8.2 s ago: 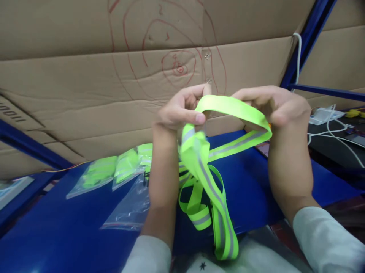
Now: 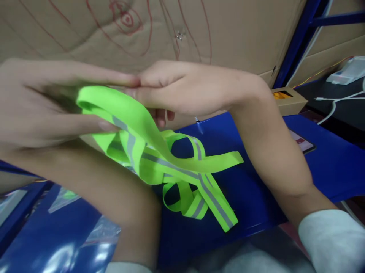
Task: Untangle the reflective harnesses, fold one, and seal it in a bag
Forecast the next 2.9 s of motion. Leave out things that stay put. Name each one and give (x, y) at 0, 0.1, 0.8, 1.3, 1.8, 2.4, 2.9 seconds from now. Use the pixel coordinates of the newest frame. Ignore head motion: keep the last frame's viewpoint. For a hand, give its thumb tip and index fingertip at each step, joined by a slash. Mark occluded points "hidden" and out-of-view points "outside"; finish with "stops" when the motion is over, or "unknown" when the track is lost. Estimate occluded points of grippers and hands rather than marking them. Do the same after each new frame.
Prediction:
neon green reflective harness: (174, 163) (169, 166) (195, 158) (190, 155) (183, 163) (187, 143) (210, 145)
right hand: (110, 88)/(149, 117) (123, 96)/(145, 122) (179, 77)/(173, 60) (190, 78)/(178, 55) (176, 113)/(201, 107) unknown

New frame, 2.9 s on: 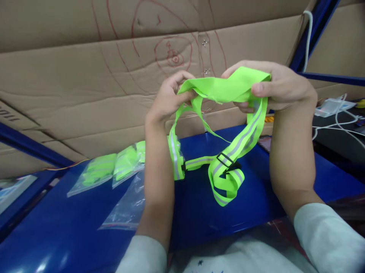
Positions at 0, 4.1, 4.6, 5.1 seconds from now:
neon green reflective harness: (231, 144) (196, 133) (209, 114) (208, 108)
left hand: (202, 92)/(195, 87) (89, 50)/(131, 73) (158, 62)/(156, 70) (145, 44)/(147, 60)
right hand: (248, 92)/(221, 80) (216, 96)/(214, 98) (226, 72)/(222, 71) (225, 73)/(221, 71)

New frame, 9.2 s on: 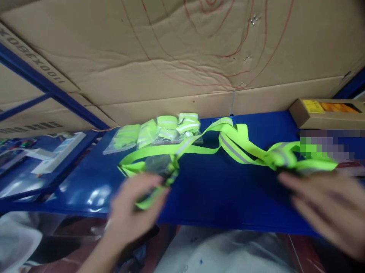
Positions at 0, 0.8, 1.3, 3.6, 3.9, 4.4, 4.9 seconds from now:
neon green reflective harness: (234, 148) (231, 162) (226, 162) (246, 175) (244, 178) (244, 173) (247, 173)
left hand: (159, 189)/(161, 180) (213, 221)/(223, 204) (222, 230)/(234, 217) (225, 233)/(230, 229) stops
right hand: (292, 209)/(270, 190) (248, 231)/(230, 220) (268, 222)/(234, 221) (243, 117)/(244, 123) (216, 151)/(203, 146) (200, 143)/(193, 147) (210, 152)/(208, 154)

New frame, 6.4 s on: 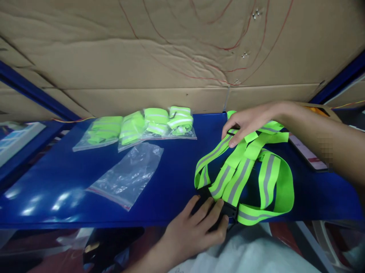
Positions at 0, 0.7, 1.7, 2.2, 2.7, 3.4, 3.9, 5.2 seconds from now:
neon green reflective harness: (246, 165) (248, 165) (243, 163) (247, 159) (250, 171) (241, 171) (238, 162) (243, 161)
left hand: (219, 224)/(224, 220) (196, 148)/(198, 145) (187, 138)/(180, 146) (180, 139)/(171, 146) (203, 161)/(199, 159) (191, 146)/(186, 153) (151, 121)/(147, 134) (205, 171)/(212, 160)
right hand: (230, 145)/(226, 142) (213, 153)/(209, 133) (221, 117)/(230, 123) (222, 112)/(231, 117) (203, 145)/(212, 135) (197, 149)/(204, 137) (212, 123)/(219, 123) (231, 110)/(232, 113)

